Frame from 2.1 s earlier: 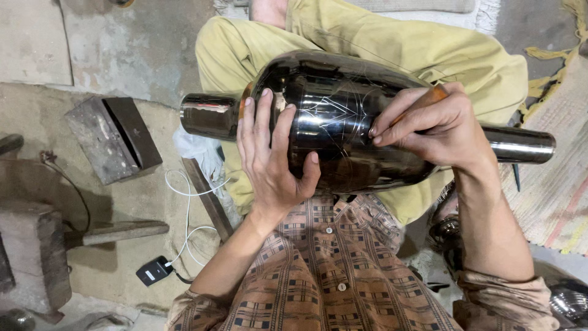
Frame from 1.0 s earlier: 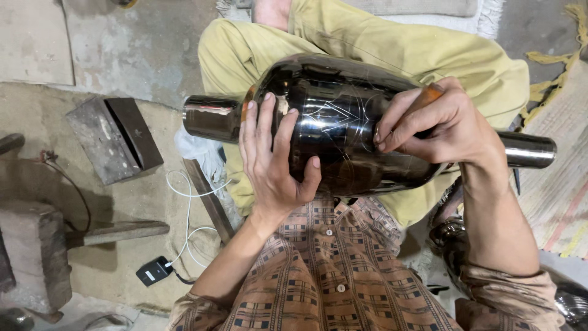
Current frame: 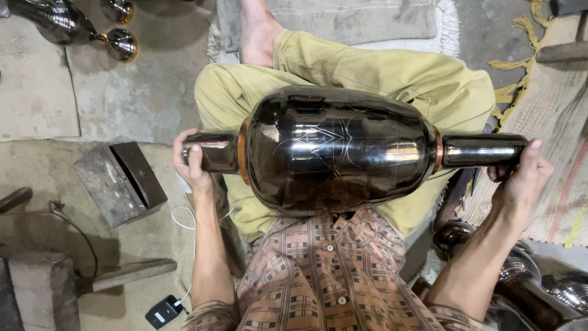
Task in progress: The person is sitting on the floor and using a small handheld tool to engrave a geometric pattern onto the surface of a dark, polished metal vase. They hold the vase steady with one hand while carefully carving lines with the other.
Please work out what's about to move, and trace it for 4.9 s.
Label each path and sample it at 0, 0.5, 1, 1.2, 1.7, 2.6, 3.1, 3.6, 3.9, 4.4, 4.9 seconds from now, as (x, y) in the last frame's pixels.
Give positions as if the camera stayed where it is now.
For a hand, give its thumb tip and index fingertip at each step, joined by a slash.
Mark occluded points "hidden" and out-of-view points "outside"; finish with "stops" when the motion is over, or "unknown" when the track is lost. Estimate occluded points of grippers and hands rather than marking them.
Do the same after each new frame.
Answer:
large dark metal vase with engraved lines: (340, 149) (342, 155) (342, 146) (341, 143) (338, 139) (335, 139) stops
engraving tool with orange handle: (526, 154) (541, 162) (426, 146) (414, 147) (407, 145) (400, 145) (399, 143) (396, 141) (397, 143) (394, 140) (392, 140)
left hand: (196, 147)/(194, 131) (198, 141)/(180, 134) (296, 165)/(272, 130) (296, 165)/(273, 132) (297, 164)/(274, 131) (297, 162)/(275, 130) (295, 161)/(274, 129) stops
right hand: (537, 143)/(503, 150) (532, 139)/(531, 151) (387, 140)/(401, 125) (376, 135)/(389, 123) (373, 134)/(377, 129) (365, 136)/(368, 131) (363, 135)/(367, 131) (361, 138)/(364, 133) (361, 137)/(365, 131) (359, 141)/(360, 135) (357, 141)/(358, 136)

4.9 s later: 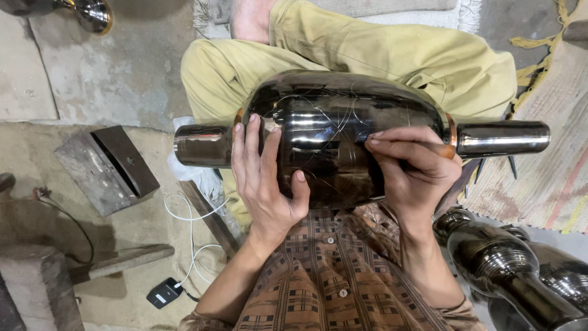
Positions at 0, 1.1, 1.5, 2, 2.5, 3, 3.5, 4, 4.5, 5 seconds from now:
large dark metal vase with engraved lines: (344, 141) (343, 141) (344, 140) (342, 140) (341, 137) (340, 137) (340, 138) (338, 139) (351, 137) (341, 164)
engraving tool with orange handle: (413, 145) (411, 143) (410, 141) (408, 137) (407, 132) (407, 133) (408, 132) (413, 128) outside (540, 196)
left hand: (297, 166)/(274, 128) (291, 167)/(270, 127) (290, 167)/(268, 126) (290, 165)/(268, 126) (289, 165)/(267, 125) (289, 164)/(267, 125) (290, 164)/(268, 126) (291, 163)/(267, 126) (213, 179)/(184, 172) (173, 129)/(135, 122)
right hand: (372, 142)/(375, 140) (369, 148)/(369, 149) (369, 149)/(369, 151) (367, 145)/(369, 148) (368, 147)/(369, 147) (371, 148)/(371, 152) (382, 152)/(373, 155) (379, 147)/(380, 149) (560, 152)/(581, 115) (484, 222)/(516, 185)

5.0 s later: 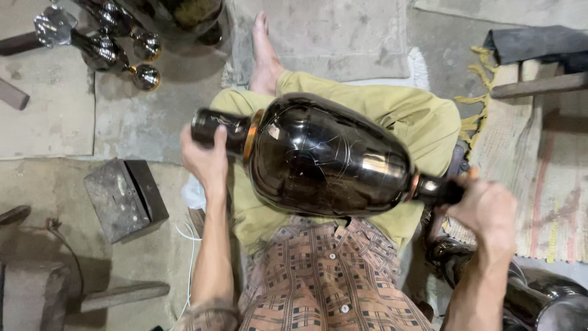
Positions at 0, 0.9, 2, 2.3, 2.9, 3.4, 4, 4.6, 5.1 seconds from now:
large dark metal vase with engraved lines: (329, 156) (365, 118) (339, 113) (336, 106) (337, 96) stops
engraving tool with orange handle: (469, 179) (415, 232) (363, 202) (362, 204) (382, 70) (369, 58) (366, 66) stops
left hand: (221, 129)/(198, 125) (324, 23)/(311, 18) (301, 104)/(293, 86) (298, 137)/(282, 117) (329, 198)/(333, 193) (332, 199)/(331, 185) (334, 197)/(333, 182) (336, 198)/(334, 183) (338, 200)/(333, 186)
right hand: (440, 206)/(454, 176) (378, 254)/(390, 244) (322, 226)/(349, 208) (325, 236)/(345, 212) (352, 82)/(356, 68) (341, 67)/(342, 55) (342, 70)/(341, 62) (340, 72)/(338, 65) (341, 74)/(336, 67)

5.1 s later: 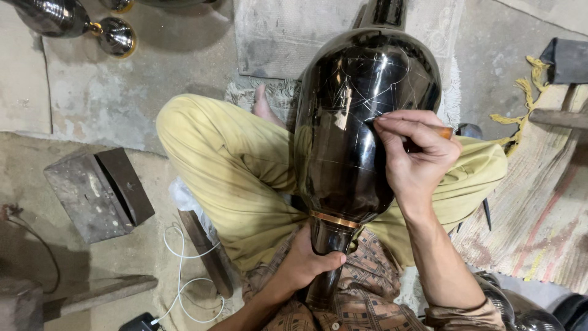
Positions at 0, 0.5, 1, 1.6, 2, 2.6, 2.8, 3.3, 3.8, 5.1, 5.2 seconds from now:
engraving tool with orange handle: (415, 128) (414, 127) (411, 126) (411, 124) (412, 124) (413, 126) (411, 125) (411, 128) (415, 133) (415, 146) (423, 145)
left hand: (344, 259)/(337, 231) (344, 259)/(338, 231) (344, 259)/(339, 229) (342, 259)/(337, 228) (342, 258)/(338, 229) (340, 260)/(337, 228) (339, 260)/(336, 228) (338, 260)/(334, 229) (334, 257)/(328, 227) (332, 257)/(326, 236) (332, 259)/(330, 238)
right hand: (383, 126)/(382, 120) (382, 127)/(380, 122) (382, 128)/(378, 125) (381, 133)/(376, 131) (376, 134)/(376, 132) (376, 140)/(378, 139) (373, 140)/(376, 138) (376, 142)/(378, 142) (391, 148)/(385, 153) (387, 166)/(392, 168) (388, 159)/(395, 158)

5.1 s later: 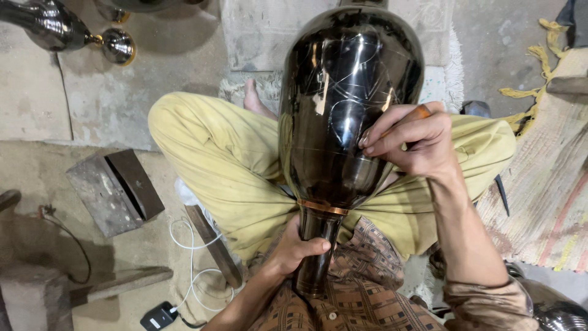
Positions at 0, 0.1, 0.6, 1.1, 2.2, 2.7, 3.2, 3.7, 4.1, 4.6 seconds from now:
large dark metal vase with engraved lines: (347, 113) (345, 114) (360, 114) (370, 112) stops
engraving tool with orange handle: (399, 126) (407, 124) (441, 120) (457, 115) (457, 125) (454, 131) (449, 136) (449, 137) (446, 139) (445, 145)
left hand: (329, 246)/(328, 226) (329, 247)/(331, 227) (307, 120)/(290, 75) (348, 61)/(351, 14) (351, 69)/(348, 17) stops
right hand: (374, 150)/(375, 151) (374, 143)/(377, 140) (405, 115)/(419, 106) (417, 114)/(434, 101) (418, 122)/(430, 121) (417, 125)/(430, 126) (414, 126)/(425, 127) (416, 127)/(429, 126) (414, 128)/(427, 127) (413, 133)/(424, 137)

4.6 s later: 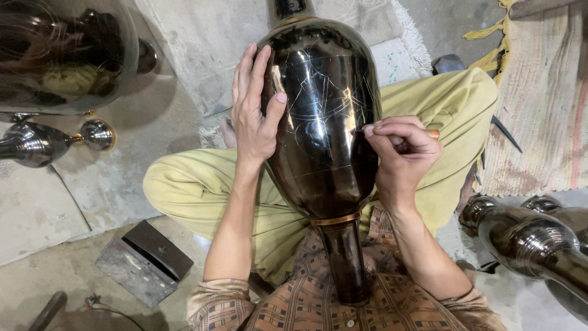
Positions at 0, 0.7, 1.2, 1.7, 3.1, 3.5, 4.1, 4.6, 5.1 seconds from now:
engraving tool with orange handle: (402, 131) (402, 136) (402, 141) (401, 146) (389, 167) (389, 168) (397, 141) (403, 122) (344, 114)
left hand: (283, 96)/(265, 51) (285, 96)/(267, 51) (286, 97)/(267, 52) (286, 95)/(267, 50) (287, 95)/(266, 50) (283, 97)/(265, 52) (258, 87)/(239, 62) (245, 98)/(244, 80) (265, 87)/(244, 50)
right hand: (369, 129)/(378, 131) (370, 130)/(377, 131) (370, 133)/(376, 136) (366, 137)/(374, 141) (352, 163)/(356, 168) (352, 163)/(353, 170) (385, 81)/(377, 104) (382, 110)/(384, 89) (312, 121)/(312, 103)

